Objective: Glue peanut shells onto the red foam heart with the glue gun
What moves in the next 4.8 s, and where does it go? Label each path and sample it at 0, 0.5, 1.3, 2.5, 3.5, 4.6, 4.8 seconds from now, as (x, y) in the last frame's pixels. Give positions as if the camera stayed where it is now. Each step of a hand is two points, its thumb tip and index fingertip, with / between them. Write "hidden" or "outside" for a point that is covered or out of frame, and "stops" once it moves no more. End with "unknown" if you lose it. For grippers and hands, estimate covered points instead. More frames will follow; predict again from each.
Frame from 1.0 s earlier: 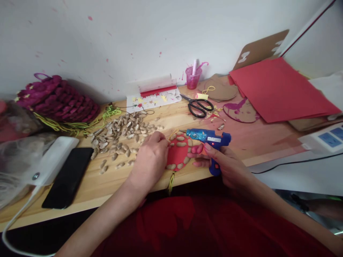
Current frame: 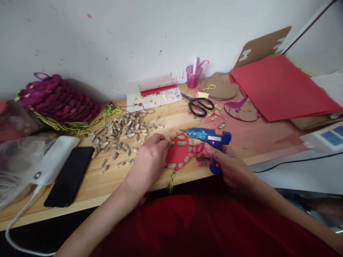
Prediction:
left hand: (167, 145)/(171, 147) (166, 147)/(170, 151) (169, 149)/(171, 150) (165, 154)/(172, 151) (164, 155)/(175, 144) (169, 159)/(178, 149) (170, 159)/(178, 149)
right hand: (202, 145)/(198, 148) (202, 145)/(199, 148) (201, 146)/(198, 148) (199, 150)/(196, 156) (201, 149)/(201, 157) (204, 138)/(206, 152) (205, 145)/(208, 159)

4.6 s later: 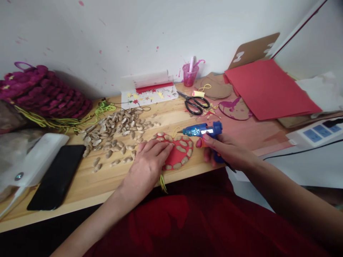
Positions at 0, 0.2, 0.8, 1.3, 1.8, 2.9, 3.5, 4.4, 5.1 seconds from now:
blue hot glue gun: (205, 131) (205, 137) (202, 138) (202, 136) (200, 136) (199, 136) (200, 136) (197, 152) (217, 134)
right hand: (200, 135)/(202, 149) (202, 142)/(204, 156) (198, 142)/(203, 157) (197, 141)/(205, 155) (196, 141)/(206, 153) (194, 143)/(203, 153) (196, 144)/(203, 154) (190, 160)/(197, 166) (213, 137)/(209, 150)

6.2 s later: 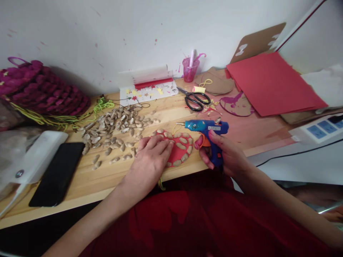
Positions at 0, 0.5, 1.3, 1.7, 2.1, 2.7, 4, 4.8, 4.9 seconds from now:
left hand: (169, 154)/(175, 144) (169, 154)/(174, 144) (158, 151)/(168, 142) (166, 155)/(175, 143) stops

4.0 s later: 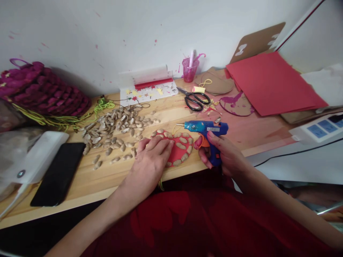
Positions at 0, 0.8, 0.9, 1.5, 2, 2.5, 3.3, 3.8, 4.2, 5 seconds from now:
blue hot glue gun: (209, 128) (209, 129) (209, 129) (209, 129) (209, 129) (208, 129) (208, 130) (203, 139) (208, 134) (206, 135)
left hand: (168, 156)/(175, 144) (169, 154)/(175, 144) (169, 154)/(175, 144) (169, 155)/(175, 144) (168, 155)/(174, 144) (170, 155)/(175, 144) (171, 154)/(175, 146) (105, 157)/(105, 160) (125, 158)/(129, 150) (128, 153)/(132, 155)
right hand: (207, 130)/(200, 146) (207, 131)/(201, 146) (207, 131)/(201, 146) (207, 132)/(201, 146) (206, 131)/(200, 146) (207, 131)/(200, 145) (205, 132)/(200, 145) (201, 145)/(198, 149) (203, 137)/(199, 143) (203, 141)/(198, 146)

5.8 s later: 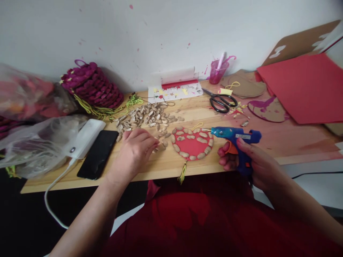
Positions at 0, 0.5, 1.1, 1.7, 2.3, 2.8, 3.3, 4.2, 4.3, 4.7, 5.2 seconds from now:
peanut shell: (160, 146) (166, 143) (184, 144) (184, 145) (185, 145) (189, 143) (192, 142) stops
left hand: (158, 144)/(159, 145) (165, 141)/(165, 144) (182, 143)/(182, 143) (177, 139)/(176, 141) (183, 143)/(181, 145) (188, 142)/(186, 145) (190, 139)/(189, 141) (179, 137)/(176, 142) (180, 137)/(183, 141) (184, 140)/(184, 141) (188, 141)/(188, 142)

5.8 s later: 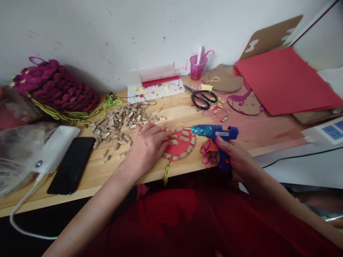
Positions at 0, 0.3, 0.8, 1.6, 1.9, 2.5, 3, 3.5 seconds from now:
peanut shell: (174, 142) (174, 142) (167, 143) (166, 145) (167, 146) (174, 143) (173, 146) (173, 147)
left hand: (169, 140)/(171, 138) (172, 140)/(173, 140) (165, 142)/(164, 143) (163, 143)/(164, 145) (163, 143)/(163, 145) (171, 142)/(170, 144) (165, 140)/(166, 142) (171, 146)/(169, 146)

